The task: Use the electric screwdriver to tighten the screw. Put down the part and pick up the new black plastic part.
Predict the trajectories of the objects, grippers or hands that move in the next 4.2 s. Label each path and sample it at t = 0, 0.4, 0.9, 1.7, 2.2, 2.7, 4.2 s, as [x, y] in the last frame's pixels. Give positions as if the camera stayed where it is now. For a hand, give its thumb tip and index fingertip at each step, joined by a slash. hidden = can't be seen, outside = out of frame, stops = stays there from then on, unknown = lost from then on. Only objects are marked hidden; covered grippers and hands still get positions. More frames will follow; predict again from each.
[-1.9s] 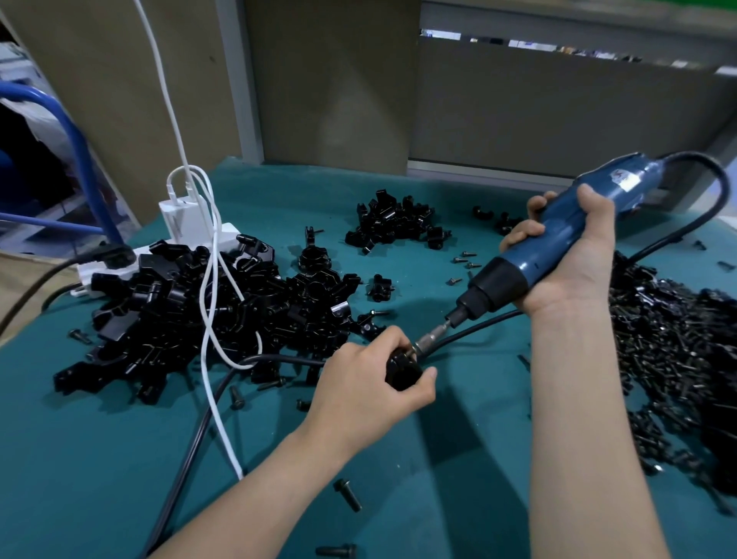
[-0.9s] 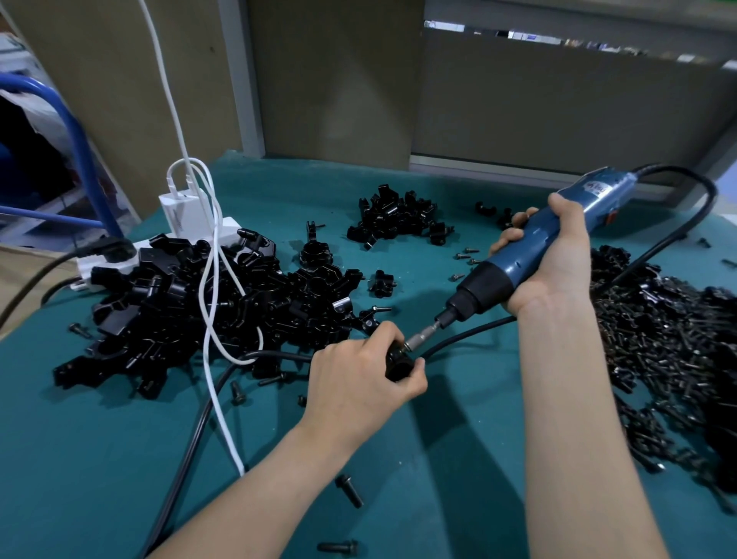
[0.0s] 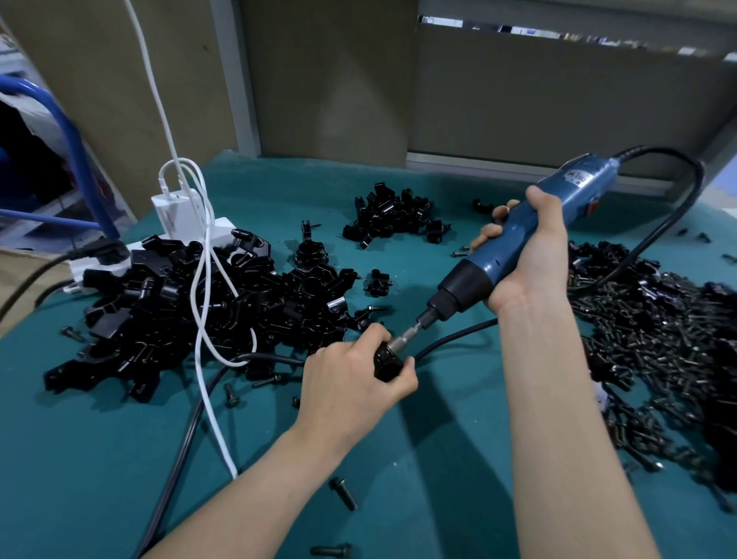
blue electric screwdriver: [510, 243] [517, 233] [636, 253] [498, 361] [516, 359] [528, 346] [528, 388]
black plastic clamp assembly: [388, 363] [390, 365] [374, 372] hidden hidden hidden hidden
black plastic clamp half: hidden hidden hidden [376, 226] [443, 225] hidden [450, 355]
black plastic clamp half: hidden hidden hidden hidden hidden [522, 230] [477, 324]
left hand: [413, 362]/[391, 359] [424, 366]/[401, 375] [405, 336]/[394, 364] [362, 234]/[378, 219] [462, 201]/[460, 225] [532, 242]/[510, 234] [477, 377]/[468, 338]
right hand: [514, 190]/[510, 208] [539, 181]/[518, 190] [707, 208]/[665, 185] [494, 313]/[518, 301] [515, 317]/[517, 286] [519, 318]/[524, 283] [465, 341]/[476, 295]

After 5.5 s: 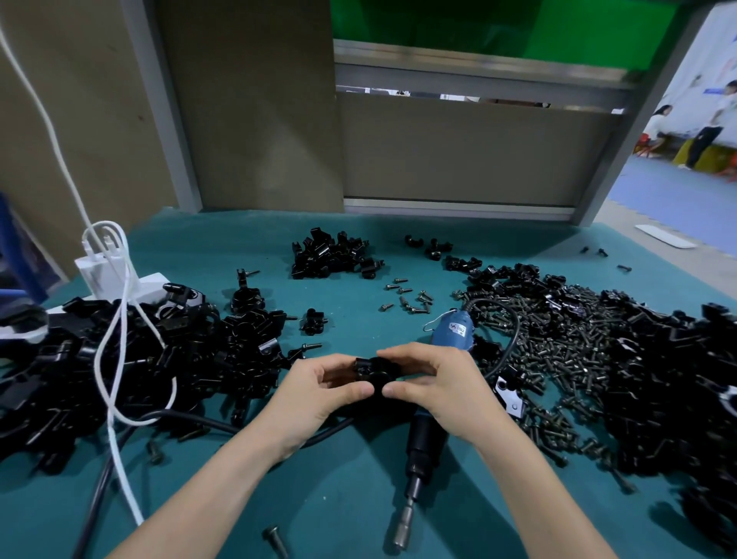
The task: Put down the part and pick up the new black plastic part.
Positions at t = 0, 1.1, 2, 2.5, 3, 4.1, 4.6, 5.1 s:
small metal screw: hidden hidden [446, 308] [387, 361] [392, 364] [393, 361] [395, 360] hidden
small metal screw: hidden hidden hidden hidden hidden [408, 305] [363, 329] [358, 363]
right hand: [384, 392]/[376, 355] [547, 319]/[537, 312] [451, 304]/[442, 299] [387, 358]/[391, 353] [397, 366]/[396, 363] [423, 309]/[414, 310] [361, 325]/[360, 315] [363, 364]/[369, 364]

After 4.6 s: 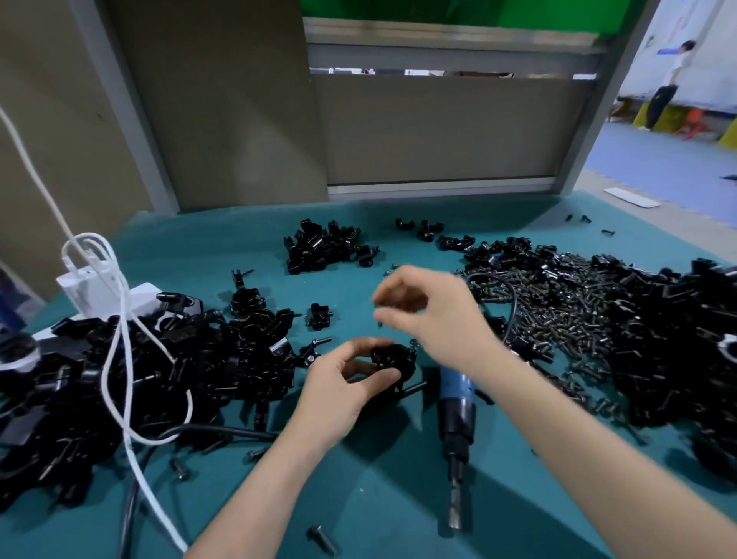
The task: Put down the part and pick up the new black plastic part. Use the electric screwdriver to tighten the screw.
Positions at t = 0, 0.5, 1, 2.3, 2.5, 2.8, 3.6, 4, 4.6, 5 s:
blue electric screwdriver: [456, 387] [456, 387] [456, 387] [456, 387] [456, 387] [454, 372] [435, 248] [461, 250] [462, 249] [476, 241]
black plastic clamp half: [394, 367] [392, 365] [391, 367] [349, 361] [351, 361] [348, 361] [343, 360] [350, 364] [360, 373] [359, 375]
black plastic clamp half: [394, 356] [395, 354] [395, 356] [352, 352] [349, 354] [342, 352] [344, 353] [350, 357] [361, 365] [354, 367]
small metal screw: [412, 346] hidden hidden hidden [382, 349] [378, 350] hidden hidden hidden hidden
small metal screw: [379, 319] [378, 354] [385, 357] [355, 344] [348, 342] [342, 341] hidden hidden hidden hidden
left hand: [397, 374]/[393, 345] [398, 372]/[400, 345] [400, 377]/[398, 349] [380, 345]/[377, 354] [377, 343]/[373, 356] [365, 344]/[367, 358] [375, 354]/[351, 366] [383, 364]/[364, 370] [388, 375]/[367, 378] [386, 372]/[380, 380]
right hand: [376, 315]/[376, 305] [383, 354]/[390, 353] [398, 360]/[389, 354] [379, 374]/[366, 336] [437, 328]/[434, 319] [428, 361]/[454, 350] [450, 189]/[426, 204] [470, 195]/[474, 203] [465, 199]/[468, 207] [495, 190]/[486, 185]

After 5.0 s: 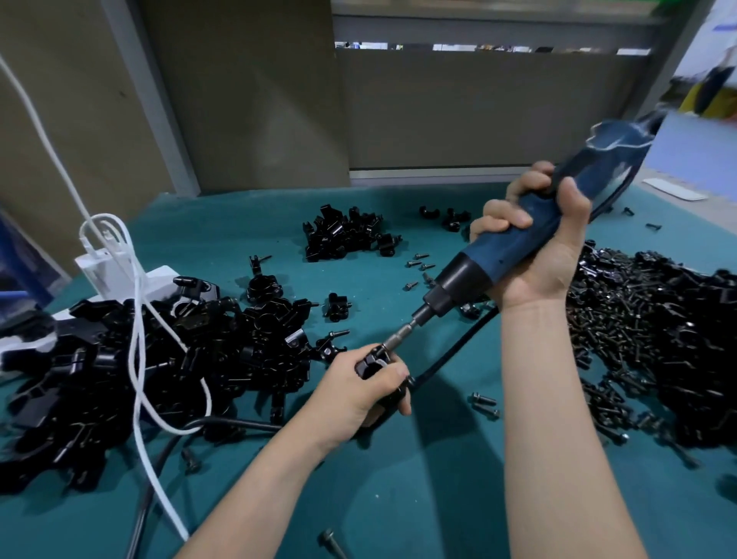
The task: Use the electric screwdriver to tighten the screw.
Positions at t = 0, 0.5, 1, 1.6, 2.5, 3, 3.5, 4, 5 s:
blue electric screwdriver: [521, 234] [520, 240] [503, 242] [499, 246] [506, 243] [517, 240] [511, 239] [505, 241] [496, 244]
black plastic clamp half: [378, 375] [363, 391] [357, 379] [359, 381] stops
black plastic clamp half: [373, 365] [368, 384] [362, 371] [365, 375] stops
left hand: [407, 374]/[400, 380] [390, 366]/[396, 386] [374, 344]/[373, 367] [382, 343]/[380, 372] [388, 356]/[375, 372] [389, 355]/[380, 374] [388, 353]/[378, 373] stops
right hand: [545, 175]/[531, 169] [549, 186]/[531, 172] [537, 186]/[522, 178] [531, 188]/[511, 183] [533, 186]/[515, 175] [538, 176]/[517, 160] [532, 179]/[514, 165] [523, 183]/[507, 169] [513, 183]/[495, 169]

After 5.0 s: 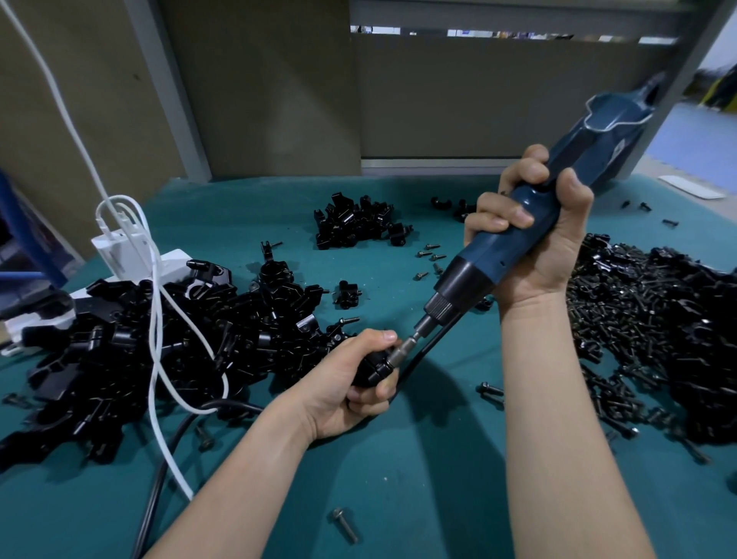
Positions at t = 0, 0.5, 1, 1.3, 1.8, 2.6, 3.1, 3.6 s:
blue electric screwdriver: [516, 231] [539, 229] [561, 228] [531, 219] [508, 231] [498, 236] [498, 228] [502, 220]
black plastic clamp half: [373, 369] [379, 376] [353, 332] [368, 343] [374, 353] [372, 354] [363, 349] [360, 349]
black plastic clamp half: [379, 365] [383, 369] [356, 324] [369, 335] [375, 346] [373, 347] [365, 343] [362, 343]
left hand: [396, 337]/[388, 360] [418, 354]/[423, 390] [390, 317]/[383, 310] [399, 341]/[386, 328] [403, 350]/[378, 351] [401, 346]/[380, 354] [386, 342]/[379, 355] [387, 340]/[373, 358]

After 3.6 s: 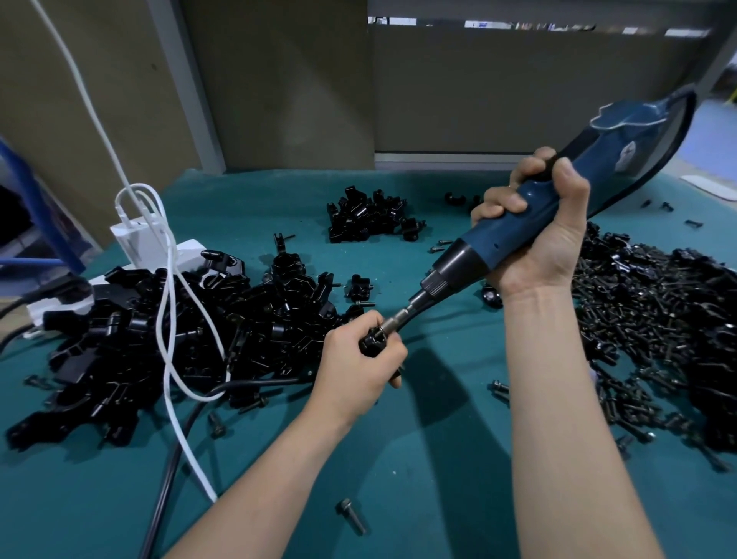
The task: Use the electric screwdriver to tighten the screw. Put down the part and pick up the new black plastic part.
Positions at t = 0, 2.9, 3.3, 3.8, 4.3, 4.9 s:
blue electric screwdriver: [524, 216] [477, 290] [464, 293] [470, 301] stops
black plastic clamp half: hidden hidden hidden hidden [395, 340] [405, 367]
black plastic clamp half: hidden hidden [411, 228] [457, 223] [446, 325] [427, 361]
left hand: [399, 336]/[384, 353] [450, 136]/[448, 145] [416, 237]/[412, 215] [440, 218]/[452, 222] [406, 310]/[422, 290] [392, 304]/[417, 289]
right hand: [551, 165]/[535, 160] [494, 241]/[461, 244] [465, 247]/[490, 244] [437, 247]/[459, 188] [442, 334]/[451, 344] [424, 377]/[406, 349]

